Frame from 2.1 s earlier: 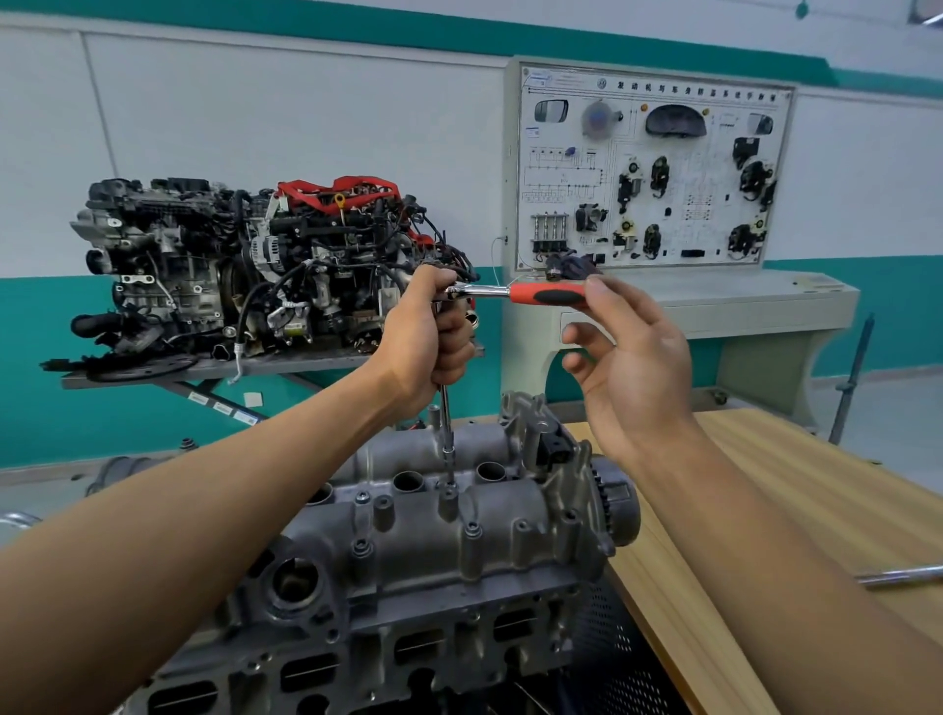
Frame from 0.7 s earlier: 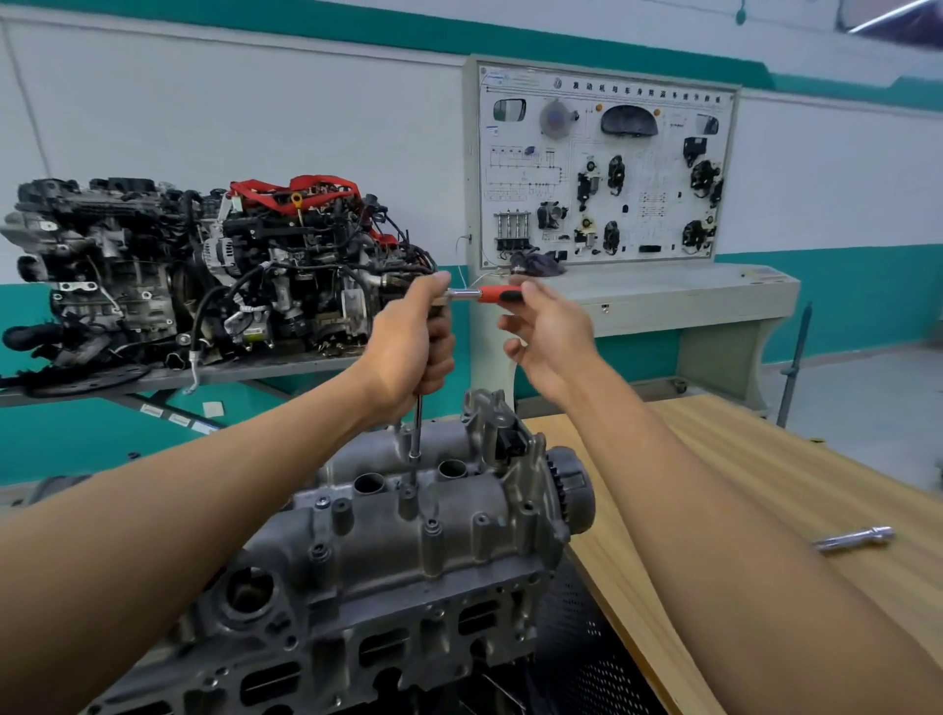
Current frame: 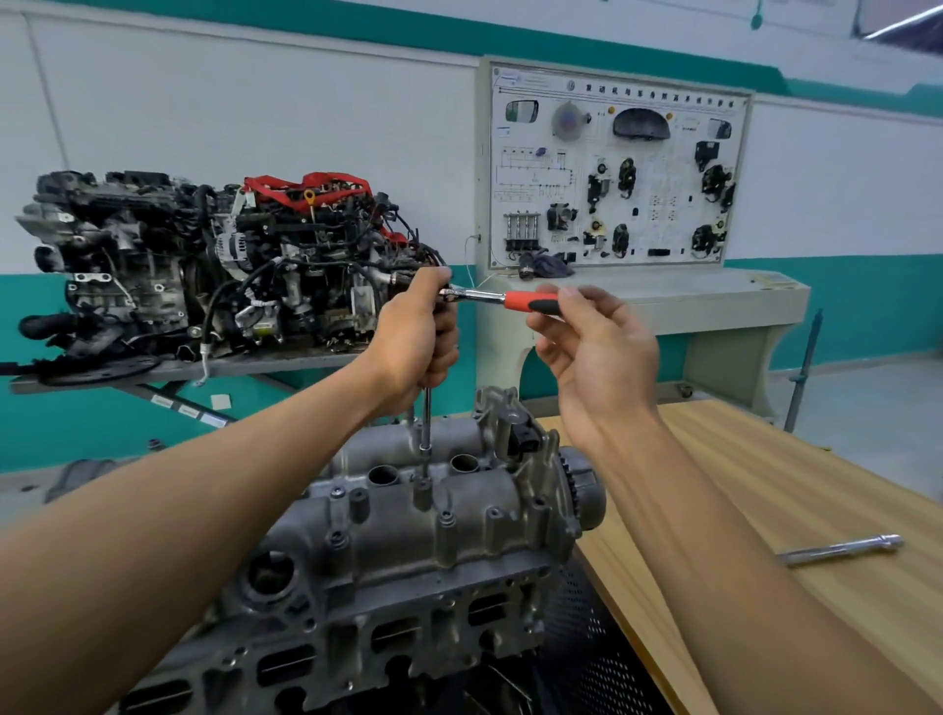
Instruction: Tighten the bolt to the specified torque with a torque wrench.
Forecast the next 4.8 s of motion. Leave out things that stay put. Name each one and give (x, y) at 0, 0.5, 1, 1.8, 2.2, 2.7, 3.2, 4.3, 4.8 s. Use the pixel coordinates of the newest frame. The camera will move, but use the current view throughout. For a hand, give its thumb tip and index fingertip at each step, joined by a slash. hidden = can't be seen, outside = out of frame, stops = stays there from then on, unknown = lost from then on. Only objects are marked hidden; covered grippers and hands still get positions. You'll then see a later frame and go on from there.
red-handled ratchet wrench with extension bar: (494, 298) (426, 257) (399, 292) (376, 312) (395, 292) (400, 302) (399, 273) (259, 310) (307, 292)
small chrome bit socket: (426, 442) (352, 448) (333, 465) (312, 472) (323, 470) (326, 474) (315, 471) (195, 489) (221, 485)
left hand: (446, 276)/(424, 321) (368, 223)/(341, 285) (344, 264)/(320, 322) (344, 270)/(329, 331) (342, 276)/(322, 341) (343, 275)/(321, 331) (338, 248)/(306, 308) (219, 273)/(186, 332) (263, 277)/(225, 327)
right hand: (558, 292)/(569, 290) (496, 252)/(491, 247) (465, 281)/(460, 278) (425, 328)/(432, 325) (457, 274)/(432, 277) (464, 285)/(467, 316) (470, 247)/(464, 273) (307, 298)/(330, 346) (358, 276)/(347, 306)

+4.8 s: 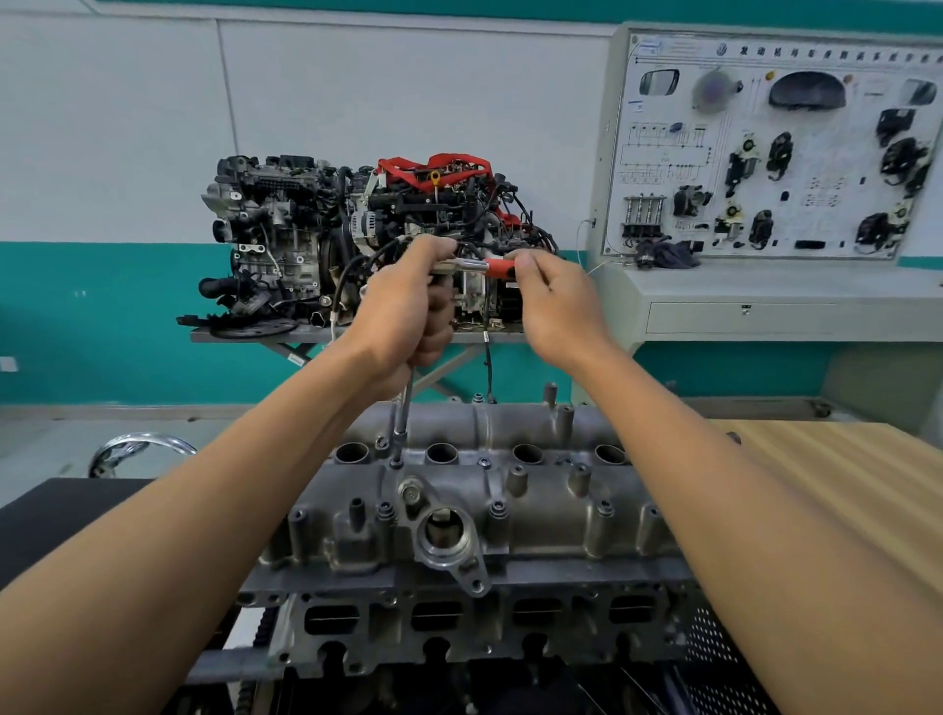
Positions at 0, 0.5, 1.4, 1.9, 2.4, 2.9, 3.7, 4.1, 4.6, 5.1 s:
red-handled ratchet wrench with extension bar: (480, 267) (447, 268) (334, 248) (332, 262) (332, 255) (350, 256) (342, 114) (424, 229) (466, 264) (562, 201)
small chrome bit socket: (398, 442) (398, 442) (268, 440) (266, 444) (271, 443) (276, 441) (282, 441) (282, 441) (301, 435) (363, 359)
left hand: (447, 249)/(417, 295) (408, 238)/(398, 295) (273, 223)/(251, 293) (281, 234)/(252, 294) (273, 230)/(256, 293) (286, 236)/(265, 295) (258, 74)/(229, 150) (359, 174)/(317, 238) (315, 445)/(312, 436) (381, 367)/(391, 369)
right hand: (524, 253)/(506, 283) (501, 273)/(502, 294) (408, 244)/(388, 248) (398, 261)/(385, 270) (396, 254)/(379, 255) (419, 250)/(400, 251) (431, 128)/(415, 119) (422, 246)/(454, 290) (467, 276)/(496, 322) (575, 226)/(592, 295)

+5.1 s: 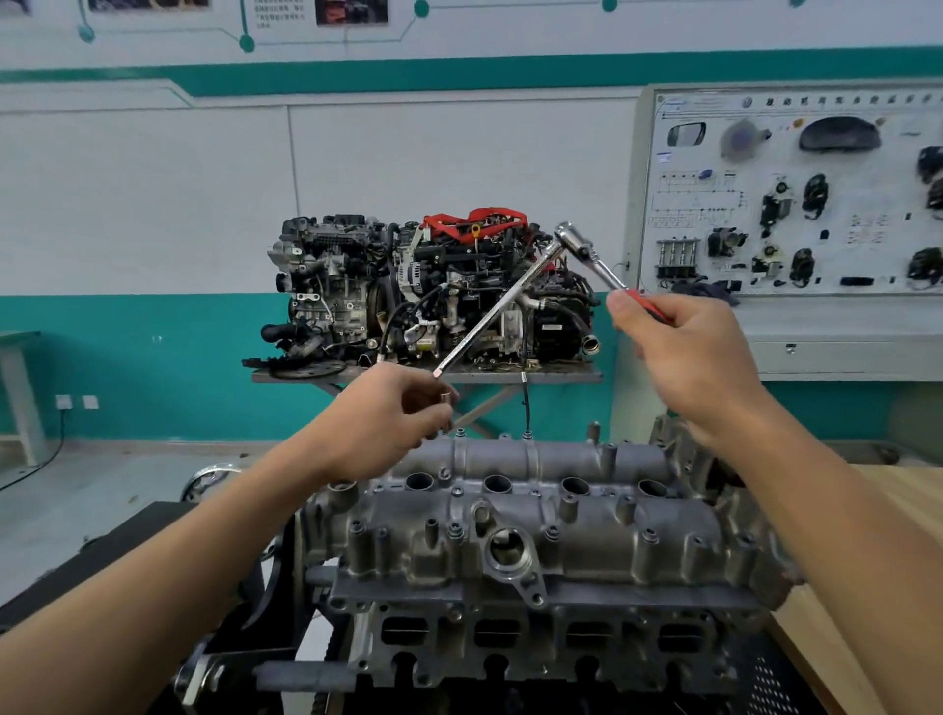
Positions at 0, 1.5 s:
red-handled ratchet wrench with extension bar: (601, 270) outside
left hand: (450, 406)/(457, 408) outside
right hand: (613, 290)/(629, 344) outside

